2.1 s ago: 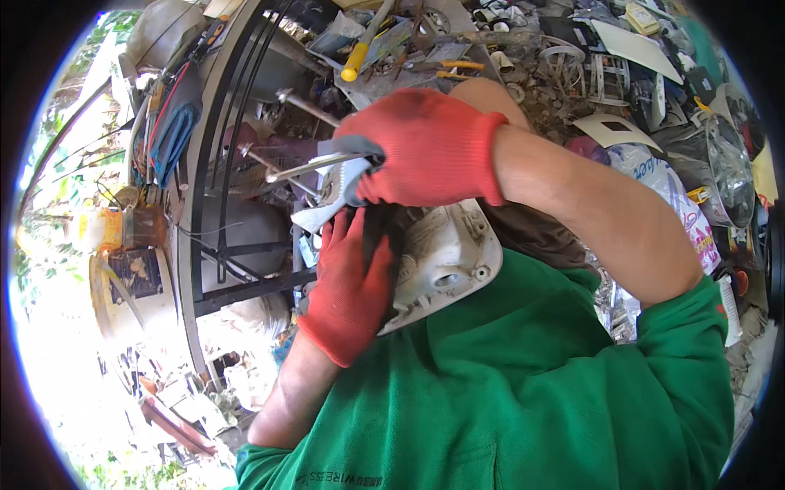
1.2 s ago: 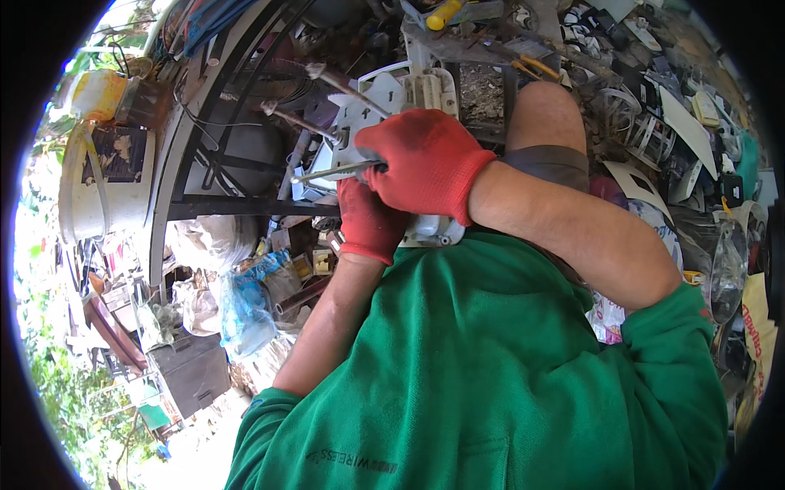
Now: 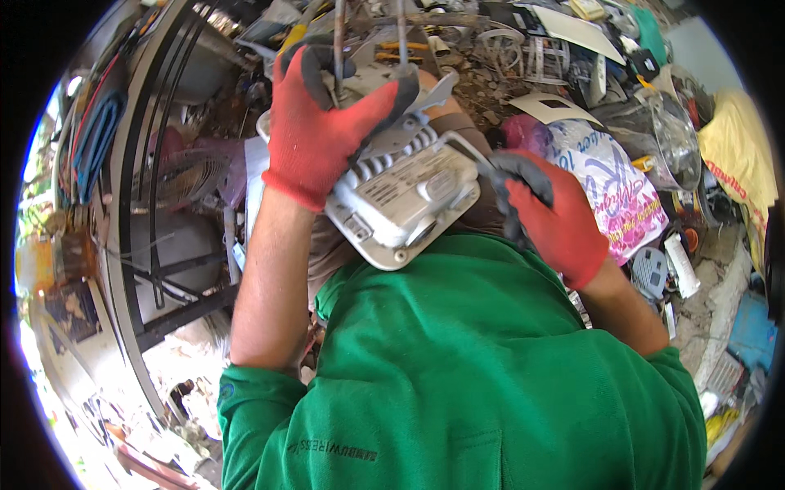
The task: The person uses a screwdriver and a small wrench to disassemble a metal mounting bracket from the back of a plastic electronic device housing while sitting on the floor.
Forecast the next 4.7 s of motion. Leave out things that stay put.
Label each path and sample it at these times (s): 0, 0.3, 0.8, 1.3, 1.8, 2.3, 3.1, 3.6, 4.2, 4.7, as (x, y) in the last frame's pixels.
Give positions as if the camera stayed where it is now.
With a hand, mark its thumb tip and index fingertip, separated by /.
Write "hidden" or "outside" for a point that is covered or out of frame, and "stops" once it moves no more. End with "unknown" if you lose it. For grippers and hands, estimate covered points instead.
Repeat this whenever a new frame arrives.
white device housing with metal mounting bracket: (374, 162) (390, 161) (401, 154) (446, 164) (477, 170) (444, 162) (434, 168) (427, 160) (418, 158) (392, 163)
L-shaped metal hex wrench: (485, 162) (473, 126) (466, 119) (492, 127) (481, 121) (473, 116) (472, 126) (486, 123) (496, 153) (483, 163)
left hand: (394, 97)/(348, 62) (413, 90)/(364, 62) (446, 86)/(387, 49) (499, 94)/(406, 42) (518, 101)/(426, 43) (482, 94)/(420, 56) (436, 87)/(407, 65) (443, 88)/(391, 36) (429, 91)/(404, 24) (409, 94)/(383, 24)
right hand: (510, 187)/(491, 167) (496, 144)/(472, 130) (495, 141)/(478, 140) (507, 133)/(503, 155) (512, 135)/(502, 153) (492, 130)/(471, 110) (490, 143)/(477, 119) (503, 145)/(497, 127) (480, 125)/(477, 140) (452, 124)/(449, 141)

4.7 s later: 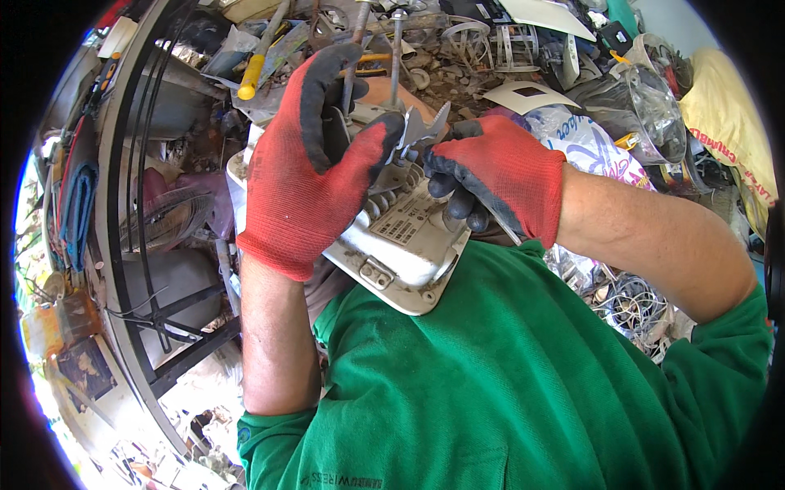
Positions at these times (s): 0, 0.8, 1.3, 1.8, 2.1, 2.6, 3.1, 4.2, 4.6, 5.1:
white device housing with metal mounting bracket: (374, 206) (362, 211) (376, 211) (411, 194) (395, 161) (385, 178) (373, 186) (413, 179) (418, 183) (316, 204)
L-shaped metal hex wrench: (469, 186) (460, 196) (432, 139) (454, 146) (464, 133) (449, 141) (437, 148) (458, 128) (458, 111) (312, 316)
left hand: (383, 127)/(346, 52) (376, 136)/(340, 62) (379, 143)/(351, 72) (400, 140)/(357, 65) (377, 165)/(339, 50) (367, 169)/(347, 64) (355, 174)/(335, 77) (369, 181)/(324, 76) (451, 264)/(443, 229) (348, 285)/(346, 281)
right hand: (433, 149)/(431, 166) (419, 160)/(423, 171) (450, 161)/(437, 144) (471, 161)/(463, 138) (494, 157)/(480, 134) (457, 146)/(450, 151) (440, 150)/(438, 159) (491, 140)/(475, 113) (470, 142)/(442, 105) (334, 317)/(301, 288)

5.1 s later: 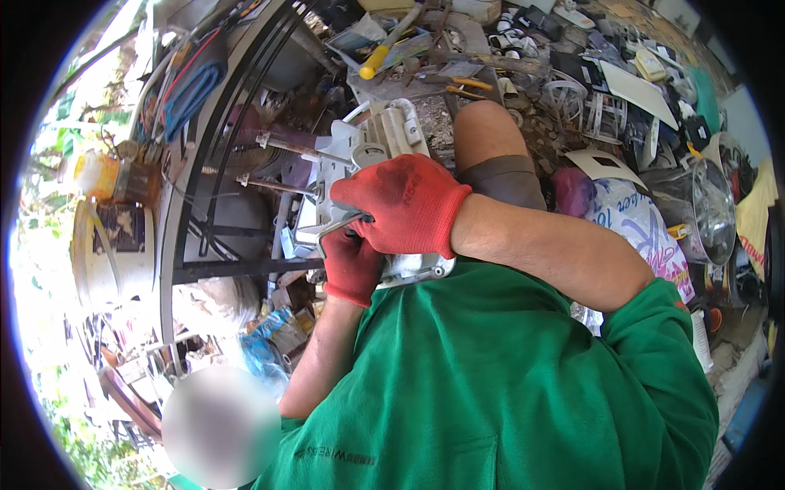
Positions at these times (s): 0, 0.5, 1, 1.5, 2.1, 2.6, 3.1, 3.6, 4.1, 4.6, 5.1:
white device housing with metal mounting bracket: (380, 159) (344, 204) (354, 207) (340, 206) (377, 172) (329, 257) (316, 257) (343, 240) (342, 239) (347, 237) (349, 228)
L-shaped metal hex wrench: (350, 220) (354, 229) (380, 222) (356, 223) (294, 247) (262, 233) (261, 223) (297, 187) (290, 189) (295, 181) (294, 179)
left hand: (381, 225)/(381, 221) (382, 230)/(372, 236) (390, 230)/(386, 229) (377, 228)/(371, 226) (347, 234)/(340, 221) (317, 251)/(323, 242) (318, 248)/(325, 239) (340, 234)/(343, 224) (331, 237)/(336, 228) (344, 232)/(340, 228) (341, 234)/(349, 221)
right hand: (363, 227)/(351, 200) (364, 233)/(354, 213) (380, 225)/(374, 204) (359, 227)/(351, 207) (317, 241)/(319, 227) (270, 239)/(282, 227) (262, 232)/(277, 223) (291, 203)/(307, 187) (288, 206)/(303, 195) (293, 199)/(308, 192) (292, 195)/(305, 190)

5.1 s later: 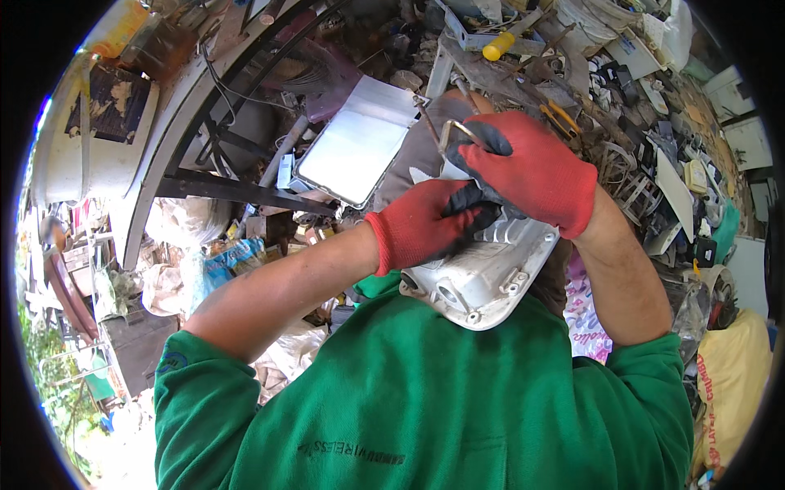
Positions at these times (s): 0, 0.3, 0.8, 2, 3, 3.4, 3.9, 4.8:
white device housing with metal mounting bracket: (500, 227) (494, 225) (498, 228) (539, 225) (532, 221) (532, 224) (538, 222) (540, 215)
L-shaped metal hex wrench: (467, 131) (468, 126) (562, 140) (616, 209) (607, 203) stops
left hand: (472, 221)/(483, 210) (482, 210)/(477, 200) (474, 224)/(476, 214) (518, 208)/(510, 209) (504, 203)/(502, 204) (508, 204)/(500, 203) (514, 204)/(506, 201) (507, 203)/(515, 200)
right hand: (462, 151)/(466, 149) (465, 148)/(465, 141) (534, 145)/(519, 130) (585, 213)/(589, 198) (579, 209)/(584, 194) (579, 210)/(583, 195) (583, 208)/(585, 194) (584, 203)/(586, 189)

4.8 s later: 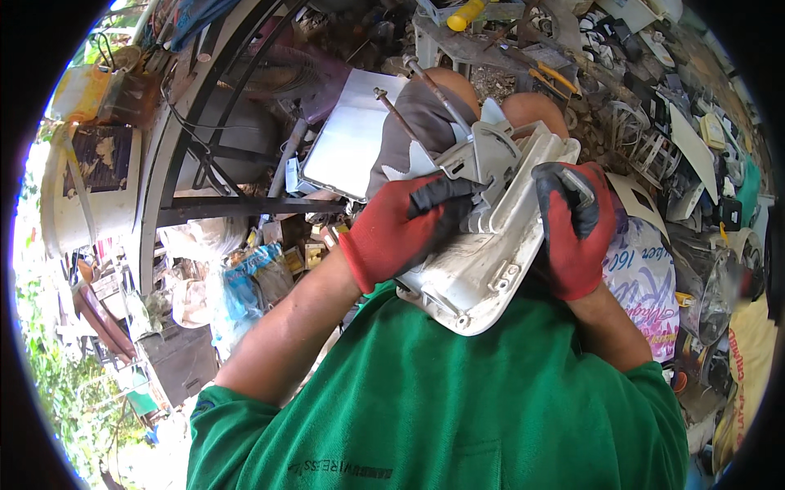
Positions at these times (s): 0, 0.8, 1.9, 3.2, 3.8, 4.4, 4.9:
L-shaped metal hex wrench: (577, 184) (573, 179) (570, 182) (574, 181) (545, 120) (522, 119) (524, 128)
left hand: (451, 207)/(465, 199) (451, 199)/(451, 188) (439, 206)/(452, 196) (460, 208)/(462, 196) (464, 206)/(474, 201) (456, 203)/(458, 201) (448, 208)/(449, 209)
right hand: (549, 192)/(551, 174) (548, 187)/(549, 169) (541, 189)/(541, 171) (552, 191)/(551, 171) (548, 134)/(539, 107) (526, 137)/(514, 104) (526, 146)/(513, 111)

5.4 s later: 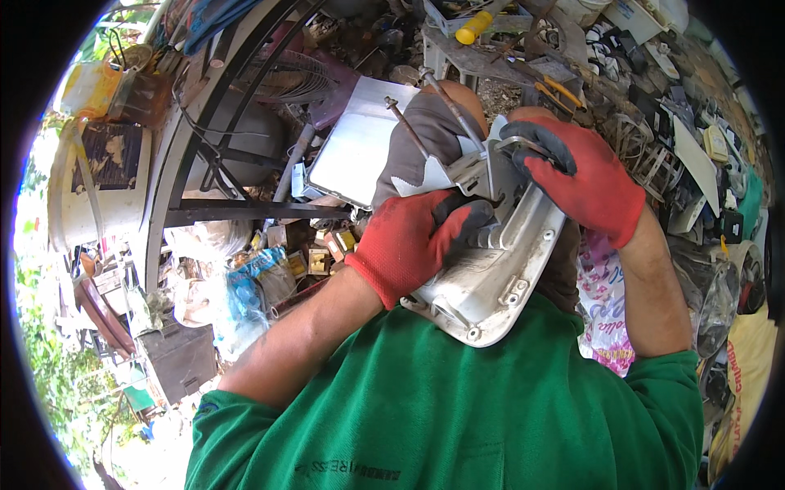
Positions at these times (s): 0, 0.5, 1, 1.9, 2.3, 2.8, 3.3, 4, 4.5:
left hand: (464, 220)/(452, 210) (466, 216)/(459, 211) (458, 220)/(458, 213) (467, 216)/(459, 210) (467, 208)/(462, 211) (462, 217)/(456, 217) (466, 223)/(456, 215) (458, 217)/(462, 211) (466, 217)/(467, 213)

